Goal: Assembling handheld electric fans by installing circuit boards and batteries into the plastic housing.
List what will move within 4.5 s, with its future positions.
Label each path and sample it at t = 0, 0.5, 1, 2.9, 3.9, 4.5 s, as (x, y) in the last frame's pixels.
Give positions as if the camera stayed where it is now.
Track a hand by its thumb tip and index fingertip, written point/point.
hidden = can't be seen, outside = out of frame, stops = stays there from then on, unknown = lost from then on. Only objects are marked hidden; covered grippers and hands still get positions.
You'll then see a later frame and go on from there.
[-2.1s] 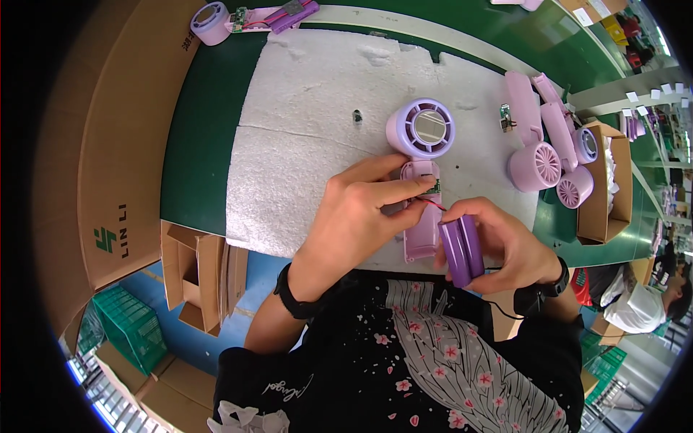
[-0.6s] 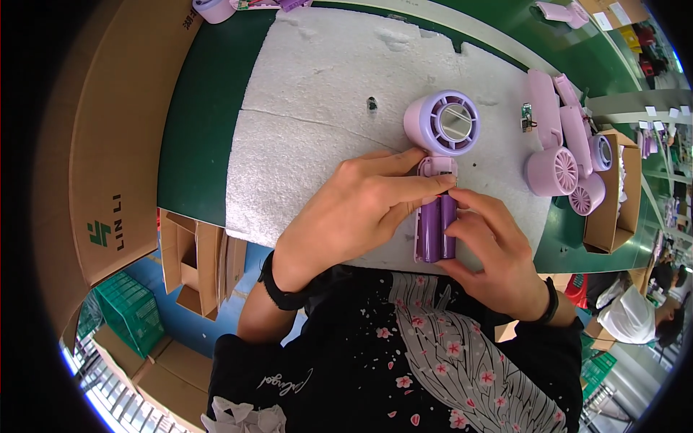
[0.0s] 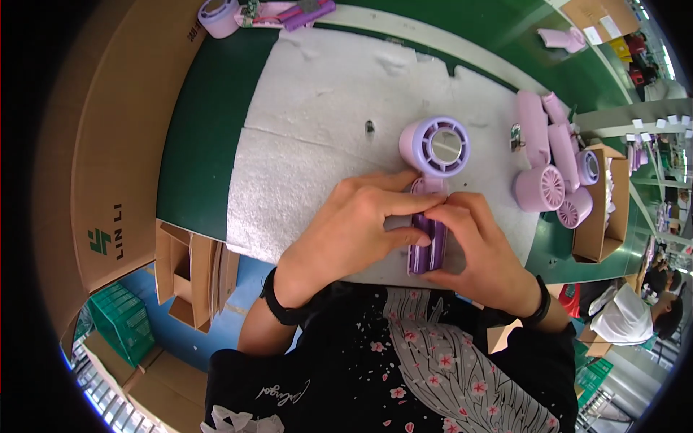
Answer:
lilac handheld fan housing: (431, 184) (430, 186) (545, 17) stops
purple battery pack: (427, 242) (421, 246) (537, 21) stops
lilac handheld fan housing: hidden hidden hidden outside (443, 178) (445, 187)
small green circuit board: hidden hidden hidden outside (413, 204) (421, 209)
left hand: (418, 242)/(436, 197) (418, 244)/(443, 198) (407, 216)/(419, 179) (437, 212)/(438, 203) (405, 210)/(430, 194) (415, 225)/(439, 205)
right hand: (430, 266)/(430, 210) (426, 273)/(432, 219) (366, 334)/(344, 299) outside (428, 216)/(434, 194) (439, 224)/(443, 212)

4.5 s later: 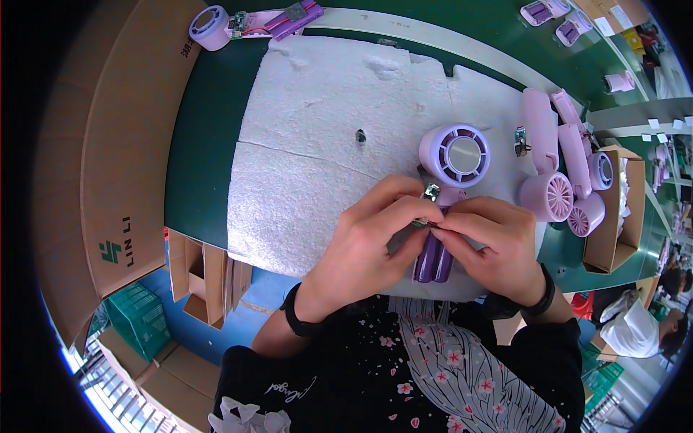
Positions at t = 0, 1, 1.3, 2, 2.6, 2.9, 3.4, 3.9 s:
small green circuit board: (422, 218) (432, 230) (433, 226) (446, 214) (447, 219) (450, 217) stops
left hand: (416, 233)/(440, 214) (420, 236)/(442, 224) (418, 232)/(439, 219) (426, 222)/(441, 196) (422, 224)/(449, 198) (421, 224)/(452, 197) (427, 222)/(452, 197) (427, 220)/(456, 191)
right hand: (442, 232)/(445, 221) (453, 260)/(445, 241) (449, 230)/(453, 212) (459, 219)/(458, 203) (460, 227)/(460, 212) (461, 224)/(461, 208) stops

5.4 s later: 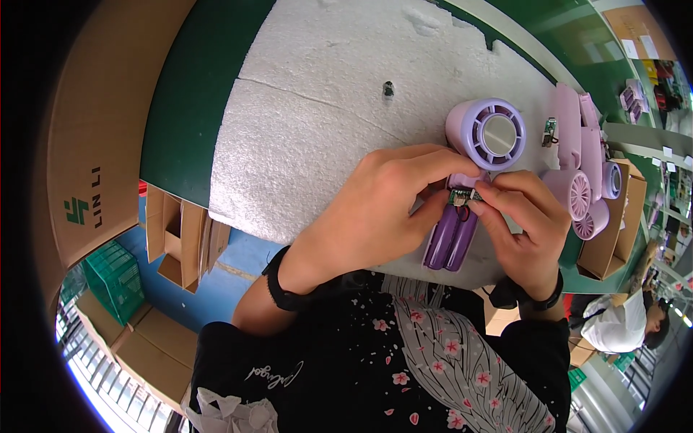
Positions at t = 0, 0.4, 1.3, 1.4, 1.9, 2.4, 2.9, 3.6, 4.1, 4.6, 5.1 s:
lilac handheld fan housing: (470, 176) (469, 177) (471, 177) (471, 177) (469, 175) (460, 172) (457, 186) (459, 178) (451, 180) (478, 81) outside
small green circuit board: (462, 196) (461, 194) (463, 194) (464, 194) (469, 203) (467, 195) (464, 212) (464, 206) hidden hidden hidden
left hand: (431, 193)/(473, 168) (431, 191)/(476, 167) (433, 193)/(475, 168) (433, 194)/(476, 168) (429, 198)/(478, 191) (449, 194)/(474, 180) (448, 209)/(471, 191) (444, 202)/(470, 193) (434, 201)/(461, 189) (436, 187)/(462, 167) (443, 209)/(463, 195)
right hand: (475, 202)/(481, 188) (475, 201)/(478, 187) (477, 202)/(476, 181) (478, 201)/(478, 182) (479, 199)/(494, 186) (474, 203)/(480, 182) (471, 217)/(472, 191) (475, 215)/(485, 196) (431, 263)/(448, 219) (457, 158)/(479, 97) (522, 20)/(526, 1)

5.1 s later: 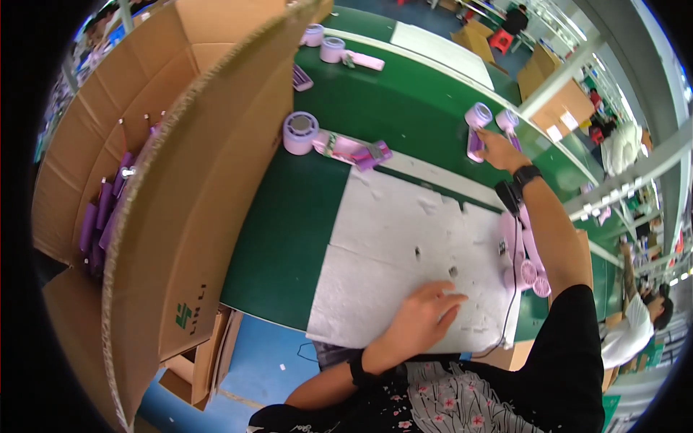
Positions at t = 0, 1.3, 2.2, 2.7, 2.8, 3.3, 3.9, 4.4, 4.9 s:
lilac handheld fan housing: (476, 129) (505, 136) (505, 136) hidden hidden hidden hidden hidden hidden
lilac handheld fan housing: (348, 55) (437, 178) (455, 265) (460, 265) (461, 265) (458, 271) (465, 275) (466, 276) (466, 265)
small green circuit board: (348, 60) (433, 184) (447, 281) hidden hidden hidden hidden hidden hidden
bunch of purple battery packs: hidden hidden hidden hidden hidden (118, 215) (125, 202) (123, 203) (124, 195)
left hand: (453, 307)/(464, 294) (459, 294)/(457, 267) (456, 274)/(456, 252) (467, 270)/(469, 255) (468, 265)/(469, 251) (482, 261)/(481, 248) (486, 259)/(484, 245) (477, 262)/(478, 257) (478, 262)/(479, 249)
right hand: (475, 152)/(476, 134) (464, 216)/(481, 215) (383, 158)/(374, 135) (92, 139)/(113, 103) (138, 228)/(149, 188) (187, 227)/(109, 191) (159, 221)/(122, 184) (147, 223)/(129, 182) (145, 205)/(120, 181)

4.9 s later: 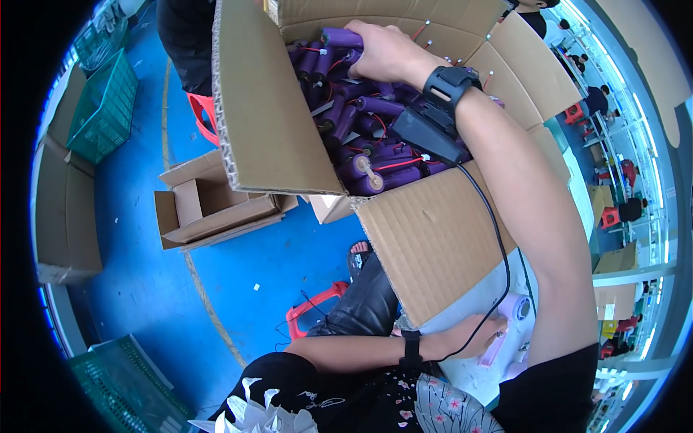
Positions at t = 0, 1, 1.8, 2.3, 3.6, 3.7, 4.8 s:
lilac handheld fan housing: (506, 325) (491, 318) (476, 322) (473, 330) (466, 333) (466, 333) (467, 340)
small green circuit board: hidden (480, 329) (458, 321) (456, 328) (444, 339) stops
bunch of purple battery packs: (345, 43) (517, 240) (474, 234) stops
purple battery pack: hidden hidden (565, 267) (465, 358) (469, 364) (470, 364) (477, 358)
left hand: (493, 336)/(501, 328) (477, 333)/(487, 325) (456, 331)/(467, 317) (448, 338)/(467, 327) (430, 342)/(455, 336) (430, 341)/(455, 334) (439, 350)/(459, 343)
right hand: (350, 68)/(346, 31) (505, 279)/(503, 217) (548, 283)/(549, 270) (470, 366)/(483, 356) (452, 351)/(463, 343) (455, 350)/(464, 342) (450, 355)/(462, 350)

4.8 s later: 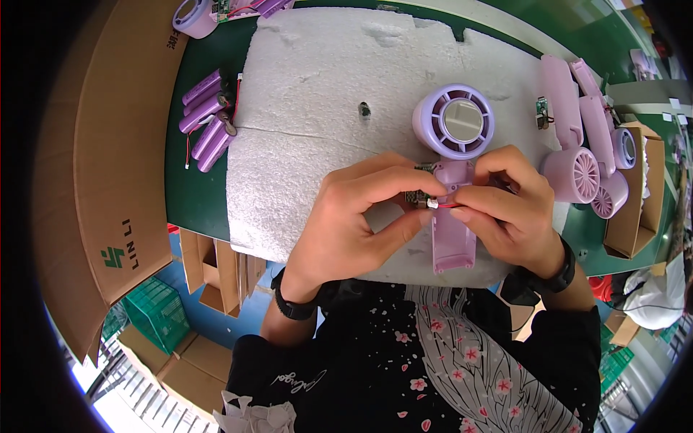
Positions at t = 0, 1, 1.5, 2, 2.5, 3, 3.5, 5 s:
small green circuit board: (419, 197) (419, 196) (423, 192) (418, 196) (422, 193) (451, 190) (462, 183) (465, 191)
purple battery pack: (498, 184) (496, 207) (495, 205) (493, 213) (493, 195) (492, 207) (497, 200) (514, 206)
left hand: (423, 218)/(438, 190) (417, 216)/(431, 182) (417, 220)/(418, 200) (423, 214)/(421, 187) (408, 210)/(432, 173) (419, 205)/(442, 175) (424, 197)/(446, 173) (430, 200)/(467, 165)
right hand: (448, 211)/(454, 195) (452, 207)/(449, 196) (451, 201)/(452, 193) (451, 201)/(456, 191) (448, 207)/(449, 201) (452, 199)/(458, 173) (456, 195)/(471, 162) (477, 195)/(485, 180)

